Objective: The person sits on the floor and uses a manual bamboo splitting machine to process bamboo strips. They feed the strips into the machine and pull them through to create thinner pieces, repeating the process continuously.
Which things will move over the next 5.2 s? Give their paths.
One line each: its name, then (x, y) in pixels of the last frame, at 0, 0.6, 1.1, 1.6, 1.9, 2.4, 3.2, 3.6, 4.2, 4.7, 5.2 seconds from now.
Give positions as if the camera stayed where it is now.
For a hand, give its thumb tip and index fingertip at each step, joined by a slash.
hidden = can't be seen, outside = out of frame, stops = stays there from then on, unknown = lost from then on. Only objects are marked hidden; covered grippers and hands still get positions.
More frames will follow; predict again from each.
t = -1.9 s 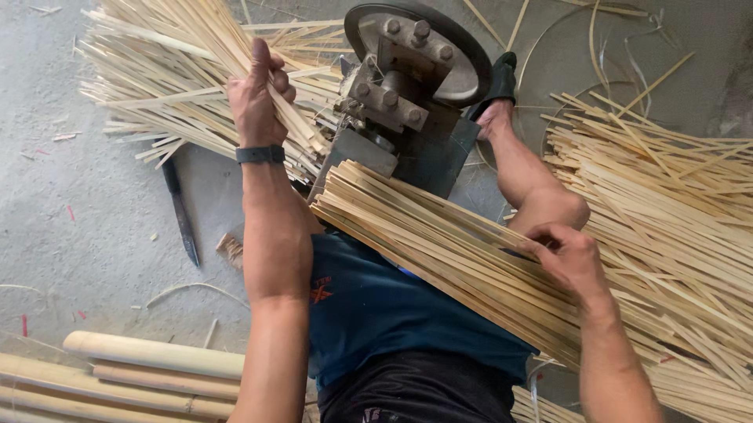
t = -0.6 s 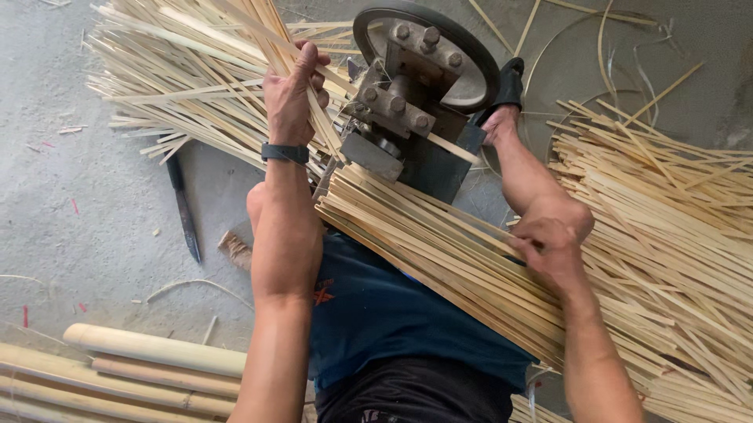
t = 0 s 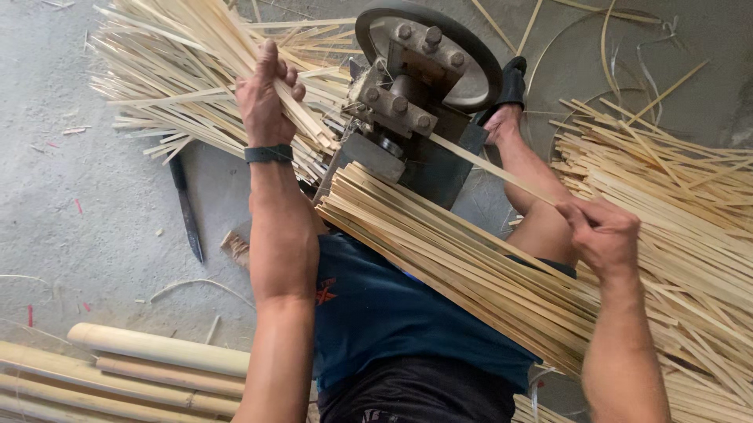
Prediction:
bundle of pale thin bamboo strips: (247, 56) (282, 59) (251, 62) (278, 66) (277, 65) (249, 57) (276, 60) (244, 59) (284, 56) (276, 59) (261, 58)
single bamboo strip: (494, 170) (317, 68) hidden hidden hidden hidden hidden hidden hidden hidden hidden
single bamboo strip: hidden (460, 214) (516, 177) (454, 147) hidden hidden hidden hidden hidden hidden hidden
single bamboo strip: hidden hidden hidden hidden hidden hidden hidden (489, 211) (497, 162) hidden hidden
single bamboo strip: hidden hidden hidden hidden hidden hidden hidden hidden hidden (479, 212) (496, 168)
left hand: (265, 43)/(275, 59) (311, 47)/(308, 41) (267, 43)/(277, 59) (306, 53)/(303, 47) (304, 51)/(301, 45) (263, 45)/(270, 45) (301, 50)/(304, 45) (257, 50)/(267, 43) (317, 57)/(315, 57) (297, 50)/(302, 52) (293, 56)/(290, 53)
right hand: (561, 204)/(567, 198) (514, 248)/(510, 246) (604, 218)/(604, 218) (537, 224)/(548, 215) (504, 245)/(500, 240) (595, 225)/(599, 217) (505, 252)/(503, 244) (580, 237)/(584, 229) (513, 230)/(519, 221) (558, 240)/(559, 231) (556, 209)/(564, 199)

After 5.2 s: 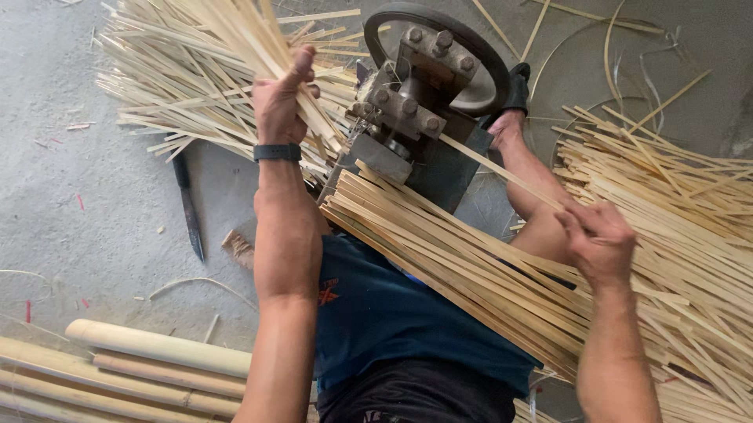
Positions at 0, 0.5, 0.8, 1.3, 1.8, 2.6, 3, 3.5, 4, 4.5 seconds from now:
bundle of pale thin bamboo strips: (271, 56) (295, 60) (287, 58) (261, 57) (292, 57) (255, 58) (274, 57) (274, 54) (296, 54) (250, 57)
single bamboo strip: (500, 172) (361, 90) hidden hidden hidden hidden hidden hidden hidden hidden
single bamboo strip: hidden hidden (466, 221) (506, 180) (446, 142) hidden hidden hidden hidden hidden
single bamboo strip: hidden hidden hidden hidden hidden hidden (482, 218) (501, 177) (365, 93) hidden
left hand: (302, 55)/(299, 52) (327, 55)/(332, 56) (307, 48)/(312, 53) (296, 53)/(298, 47) (328, 53)/(329, 56) (277, 47)/(289, 50) (309, 58)/(304, 59) (324, 80)/(295, 73) (337, 59)/(324, 44) (270, 47)/(280, 50)
right hand: (560, 214)/(567, 204) (505, 257)/(509, 246) (536, 253)/(539, 250) (577, 218)/(583, 221) (520, 234)/(532, 227) (503, 256)/(511, 243) (564, 242)/(563, 245) (562, 206)/(568, 208) (506, 254)/(508, 243) (585, 240)/(593, 244)

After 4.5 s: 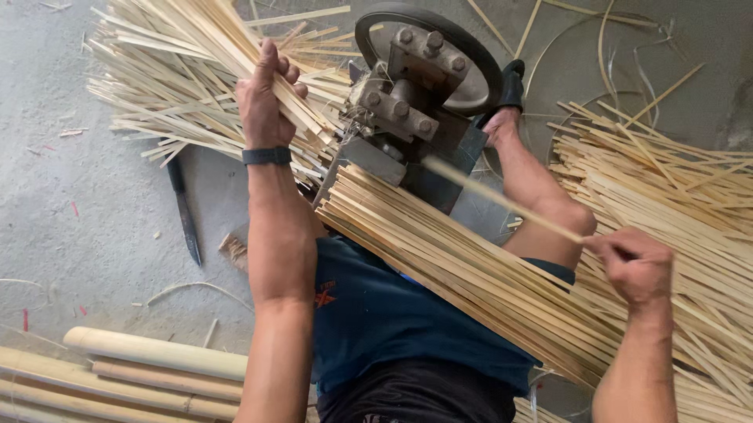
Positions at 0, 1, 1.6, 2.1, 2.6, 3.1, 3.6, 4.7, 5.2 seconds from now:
bundle of pale thin bamboo strips: (245, 56) (292, 60) (263, 55) (276, 54) (292, 58) (249, 55) (281, 58) (266, 59) (290, 58)
single bamboo strip: hidden hidden hidden (503, 173) (410, 121) hidden hidden hidden hidden
single bamboo strip: hidden hidden hidden hidden hidden (532, 213) (505, 175) hidden hidden
left hand: (264, 47)/(275, 49) (317, 54)/(313, 39) (277, 44)/(285, 33) (324, 70)/(301, 42) (332, 58)/(313, 35) (270, 46)/(280, 43) (318, 58)/(302, 39) (298, 53)/(288, 43) (322, 58)/(321, 56)
right hand: (585, 238)/(593, 241) (518, 245)/(515, 241) (518, 249)/(523, 242) (576, 204)/(578, 214) (521, 244)/(528, 235) (610, 244)/(612, 247) (563, 211)/(579, 207) (549, 211)/(557, 204) (520, 247)/(519, 241)

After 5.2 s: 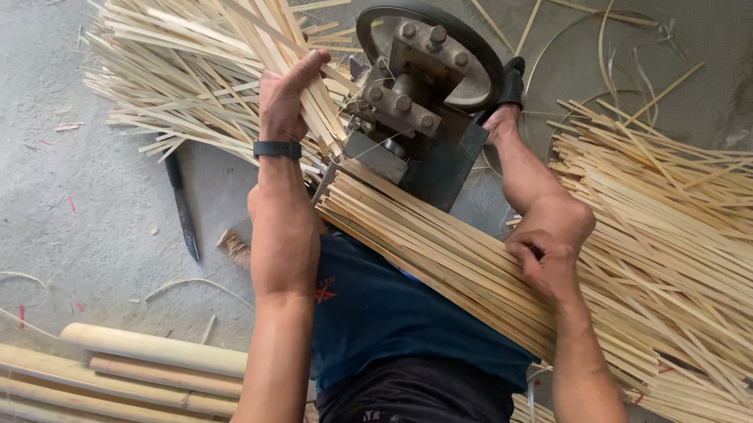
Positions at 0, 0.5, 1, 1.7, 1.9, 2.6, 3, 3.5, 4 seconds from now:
bundle of pale thin bamboo strips: (286, 56) (245, 54) (264, 57) (277, 53) (280, 54) (263, 54) (261, 53) (276, 52) (251, 51)
single bamboo strip: hidden hidden (460, 213) (498, 172) (490, 170) hidden hidden hidden hidden
single bamboo strip: hidden hidden hidden hidden hidden (520, 183) (486, 170) hidden hidden
single bamboo strip: hidden hidden hidden hidden hidden hidden hidden (483, 217) (507, 179)
left hand: (318, 57)/(317, 55) (259, 41)/(260, 26) (296, 54)/(285, 32) (326, 68)/(302, 38) (325, 66)/(305, 40) (287, 45)/(288, 38) (298, 53)/(279, 35) (304, 52)/(297, 37) (281, 47)/(275, 34)
right hand: (516, 246)/(514, 239) (543, 246)/(541, 241) (523, 239)/(524, 234) (556, 203)/(559, 204) (545, 200)/(552, 205) (593, 232)/(598, 228) (536, 211)/(551, 205) (570, 249)/(568, 242) (579, 214)/(584, 224)

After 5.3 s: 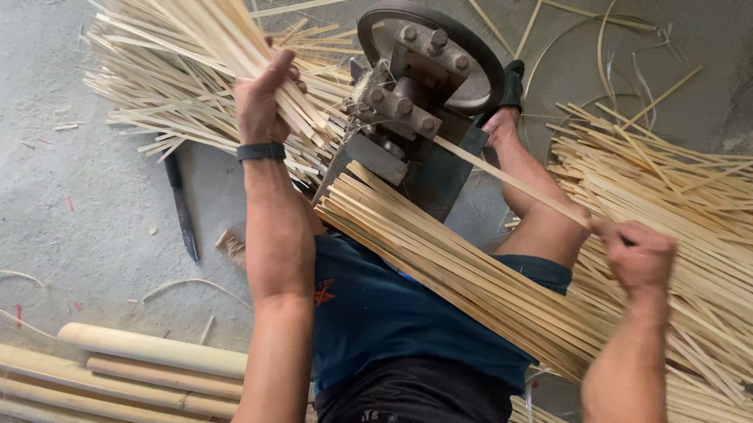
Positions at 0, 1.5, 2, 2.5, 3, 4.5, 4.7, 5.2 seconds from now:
bundle of pale thin bamboo strips: (251, 56) (261, 55) (282, 56) (251, 54) (271, 55) (280, 53) (290, 50) (333, 51)
single bamboo strip: hidden (504, 176) (434, 142) hidden hidden hidden hidden hidden
single bamboo strip: hidden hidden hidden (514, 184) (498, 178) hidden hidden hidden
single bamboo strip: hidden hidden hidden hidden hidden (510, 177) (495, 168) (253, 50)
left hand: (286, 52)/(273, 38) (297, 53)/(280, 37) (323, 62)/(321, 54) (269, 47)/(277, 41) (308, 64)/(302, 47) (320, 79)/(311, 68) (328, 75)/(320, 62) (328, 60)/(328, 53)
right hand: (596, 221)/(600, 235) (579, 212)/(575, 214) (521, 237)/(529, 228) (589, 231)/(594, 224) (541, 221)/(562, 205) (583, 219)/(587, 214) (549, 206)/(558, 195) (503, 229)/(506, 223)

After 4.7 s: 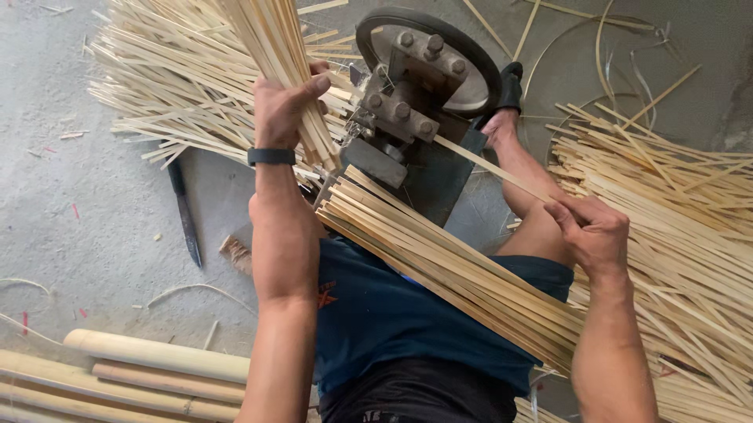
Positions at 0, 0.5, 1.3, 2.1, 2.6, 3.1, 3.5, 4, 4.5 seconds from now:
bundle of pale thin bamboo strips: (282, 56) (324, 56) outside (727, 276) outside hidden hidden hidden hidden
stack of tan bamboo strips: (471, 277) (471, 277) (471, 277) (471, 277) (471, 277) (492, 280) (505, 257) (501, 251) (494, 250)
single bamboo strip: (494, 169) (253, 57) hidden hidden hidden hidden hidden hidden hidden
left hand: (326, 80)/(319, 68) (327, 66)/(327, 58) (582, 239)/(618, 202) (566, 194)/(555, 216) (706, 158)/outside (549, 207)/(563, 193) (405, 136)/(401, 123) (295, 62)/(296, 58) (324, 62)/(324, 61)
right hand: (548, 206)/(557, 195) (503, 230)/(506, 223) (717, 238)/(726, 199) (668, 245)/(653, 264) (536, 239)/(534, 221) (478, 288)/(487, 232) (491, 260)/(485, 219) (520, 231)/(521, 227) (517, 244)/(524, 229)

